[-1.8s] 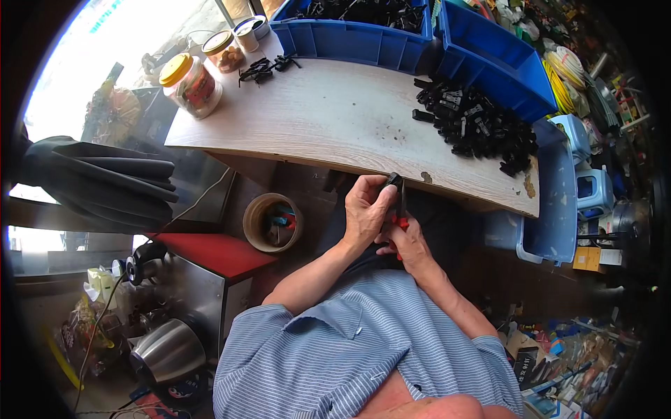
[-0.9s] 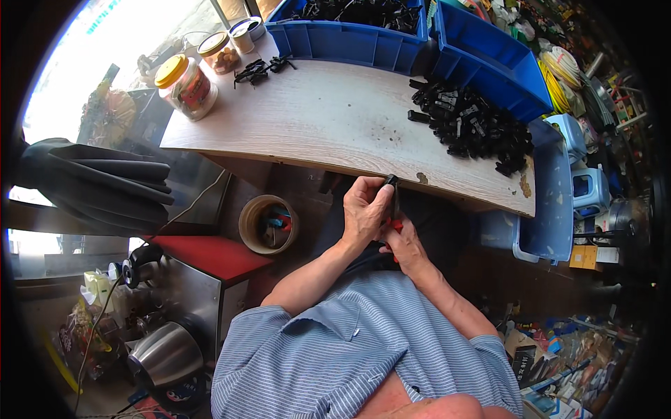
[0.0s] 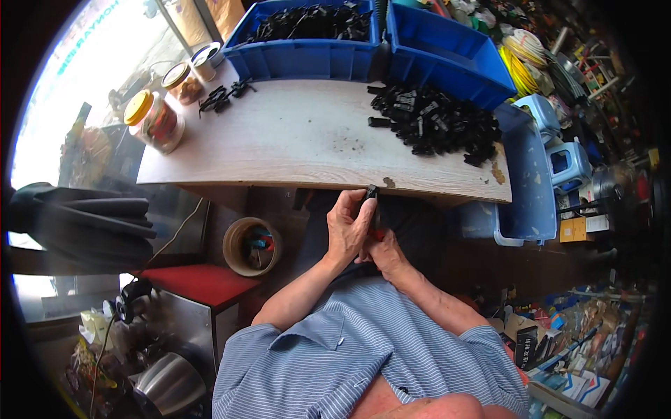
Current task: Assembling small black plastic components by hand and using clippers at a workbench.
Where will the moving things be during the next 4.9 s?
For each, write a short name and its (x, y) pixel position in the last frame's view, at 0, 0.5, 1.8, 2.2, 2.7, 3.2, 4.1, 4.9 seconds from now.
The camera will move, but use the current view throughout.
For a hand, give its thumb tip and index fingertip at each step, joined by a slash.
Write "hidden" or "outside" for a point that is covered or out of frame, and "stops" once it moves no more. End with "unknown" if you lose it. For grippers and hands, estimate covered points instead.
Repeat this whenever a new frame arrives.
red-handled clippers: (376, 227) (413, 215) (404, 219) (403, 222) (402, 224) (399, 225) (390, 221) (393, 216)
small black plastic part: hidden hidden (270, 111) (268, 110) (255, 105) (227, 108) (366, 228) (370, 226)
left hand: (372, 200)/(367, 195) (434, 97)/(422, 76) (269, 126)/(266, 110) (264, 122)/(263, 106) (261, 114)/(254, 108) (236, 110)/(238, 115) (361, 238)/(352, 240) (361, 221)/(365, 222)
right hand: (362, 237)/(358, 238) (397, 221)/(394, 219) (394, 221)/(390, 221) (393, 223)/(389, 223) (390, 224)/(387, 226) (387, 225)/(385, 228) (376, 230)/(371, 224) (378, 225)/(379, 218)

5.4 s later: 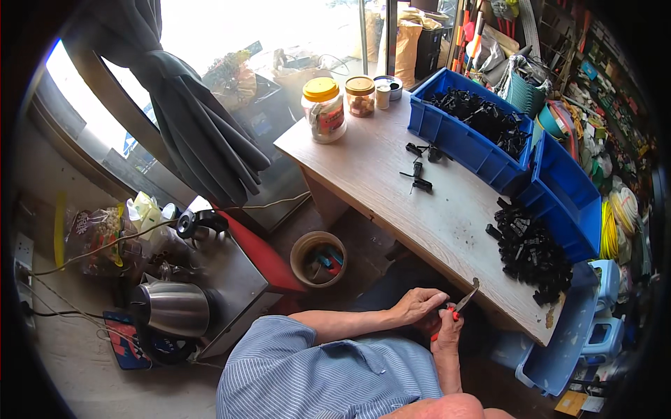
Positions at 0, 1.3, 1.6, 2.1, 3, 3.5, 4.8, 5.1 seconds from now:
red-handled clippers: (455, 310) (457, 307) (463, 306) (457, 309) (443, 306) (441, 305) (464, 318) (462, 315)
small black plastic part: (441, 307) (441, 306) (441, 305) (434, 314) (452, 274) (453, 276) (512, 214) hidden
left hand: (443, 296)/(447, 299) (442, 297)/(444, 299) (433, 310)/(447, 296) (428, 321)/(439, 306) (448, 279)/(448, 273) (450, 280)/(450, 275) (507, 220)/(513, 201) (421, 191)/(430, 178)
right hand: (444, 310)/(444, 304) (442, 304)/(444, 306) (451, 301)/(451, 304) (445, 303)/(443, 307) (429, 306)/(428, 301) (426, 307)/(427, 300) (455, 313)/(452, 312) (452, 312)/(450, 310)

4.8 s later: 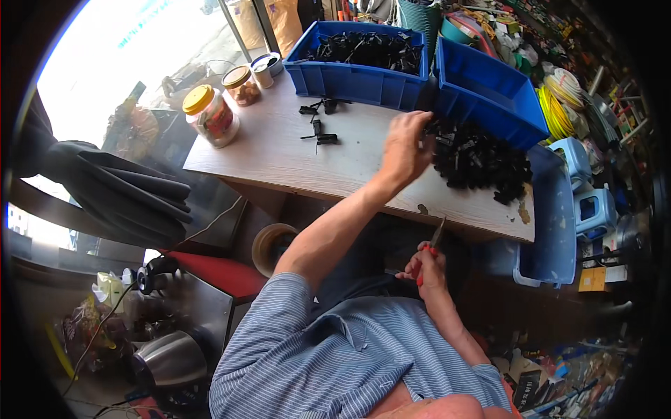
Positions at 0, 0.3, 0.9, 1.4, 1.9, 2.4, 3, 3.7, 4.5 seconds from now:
red-handled clippers: (432, 247) (428, 246) (426, 248) (426, 248) (425, 246) (423, 241) (424, 241) (425, 240) (418, 242)
small black plastic part: (327, 139) (330, 139) (335, 137) (349, 161) (402, 252) (405, 243) (407, 249) (402, 248) (398, 248)
small black plastic part: (317, 128) (320, 122) (373, 139) stops
left hand: (427, 135)/(425, 113) (330, 146)/(332, 130) (335, 155)/(343, 137) (340, 172)/(350, 159) (400, 248)/(402, 252) (395, 234)/(406, 237) (408, 233)/(407, 238) (396, 245)/(402, 239) (396, 256)/(400, 242)
right hand: (419, 247)/(417, 247) (415, 247)/(414, 246) (414, 249)/(411, 248) (412, 249)/(410, 247) (411, 251)/(406, 243) (409, 247)/(409, 243) (409, 243)/(412, 246) (409, 241)/(411, 239) (405, 240)/(403, 245)

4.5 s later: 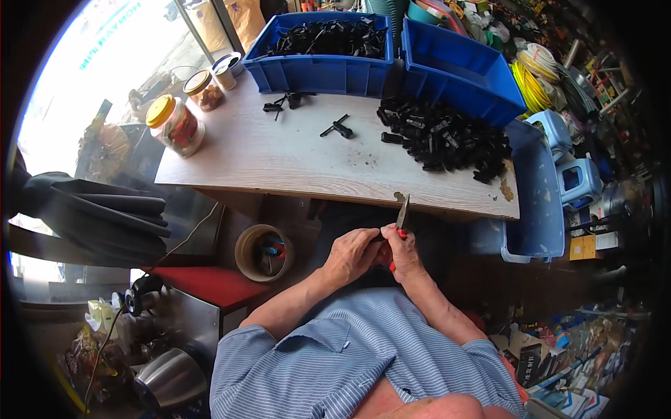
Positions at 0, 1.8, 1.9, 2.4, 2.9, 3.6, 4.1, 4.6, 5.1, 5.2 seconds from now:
red-handled clippers: (399, 229) (387, 234) (388, 235) (400, 231) (416, 232) (420, 224) (414, 228) (422, 210) (411, 219) (408, 220)
small black plastic part: (379, 238) (382, 200) (383, 201) (401, 193) hidden hidden hidden hidden hidden hidden
small black plastic part: (342, 129) (342, 129) (342, 129) (342, 129) hidden hidden (392, 232) (384, 228) (376, 225) (374, 224)
left hand: (378, 246)/(381, 232) (380, 205)/(377, 200) (382, 206)/(379, 202) (400, 197)/(393, 191) (355, 127)/(362, 108) (391, 222)/(393, 208) (391, 237)/(391, 224) (391, 236)/(390, 226) (382, 227)/(368, 203) (378, 221)/(374, 205)
right hand: (385, 229)/(384, 234) (374, 241)/(371, 234) (374, 240)/(371, 236) (385, 234)/(381, 233) (403, 235)/(401, 232) (403, 224)/(398, 223) (401, 230)/(400, 222) (399, 227)/(400, 221) (398, 227)/(394, 220) (396, 227)/(393, 221)

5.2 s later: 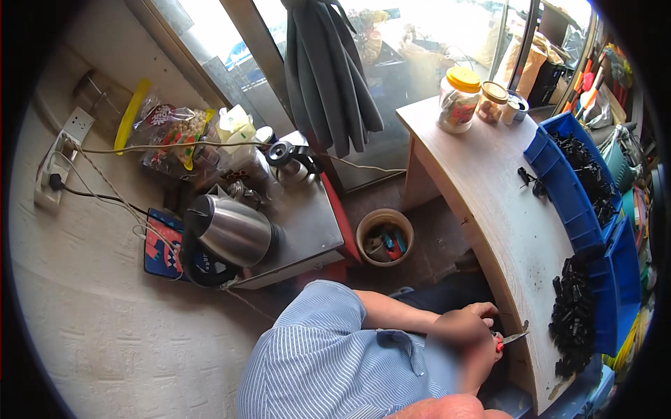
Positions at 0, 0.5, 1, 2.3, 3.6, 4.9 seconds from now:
red-handled clippers: (501, 341) (497, 341) (490, 340) (499, 343) (494, 337) (481, 332)
small black plastic part: (489, 321) (480, 332) (479, 333) (485, 331) (498, 305) (506, 309)
left hand: (491, 322)/(499, 309) (486, 320)/(492, 322) (485, 322)/(486, 330) (481, 327)/(488, 328) (491, 307)/(495, 302) (500, 313)/(502, 306)
right hand: (492, 337)/(493, 331) (488, 332)/(486, 336) (481, 334)/(480, 336) (490, 332)/(488, 334) (485, 333)/(480, 336) (477, 324)/(476, 319)

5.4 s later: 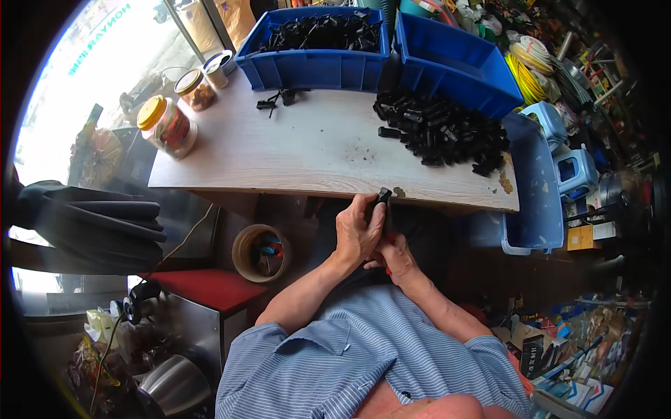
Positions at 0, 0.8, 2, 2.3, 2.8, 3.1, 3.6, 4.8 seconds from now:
red-handled clippers: (389, 231) (412, 230) (411, 222) (406, 225) (404, 225) (405, 226) (401, 224) (390, 232)
small black plastic part: (266, 105) (271, 101) (379, 223) (388, 227) (385, 231) (386, 236) (378, 238) (384, 198)
left hand: (384, 203)/(377, 195) (269, 109)/(267, 100) (373, 210)/(375, 207) (382, 219)/(387, 223) (386, 220)/(385, 224) (383, 222)/(388, 224) (375, 252)/(380, 227) (382, 206)/(380, 199)
right hand: (376, 236)/(370, 239) (401, 232)/(398, 230) (395, 223)/(393, 218) (391, 229)/(392, 226) (387, 228)/(390, 232) (389, 227)/(393, 231) (386, 223)/(385, 229) (375, 242)/(372, 230)

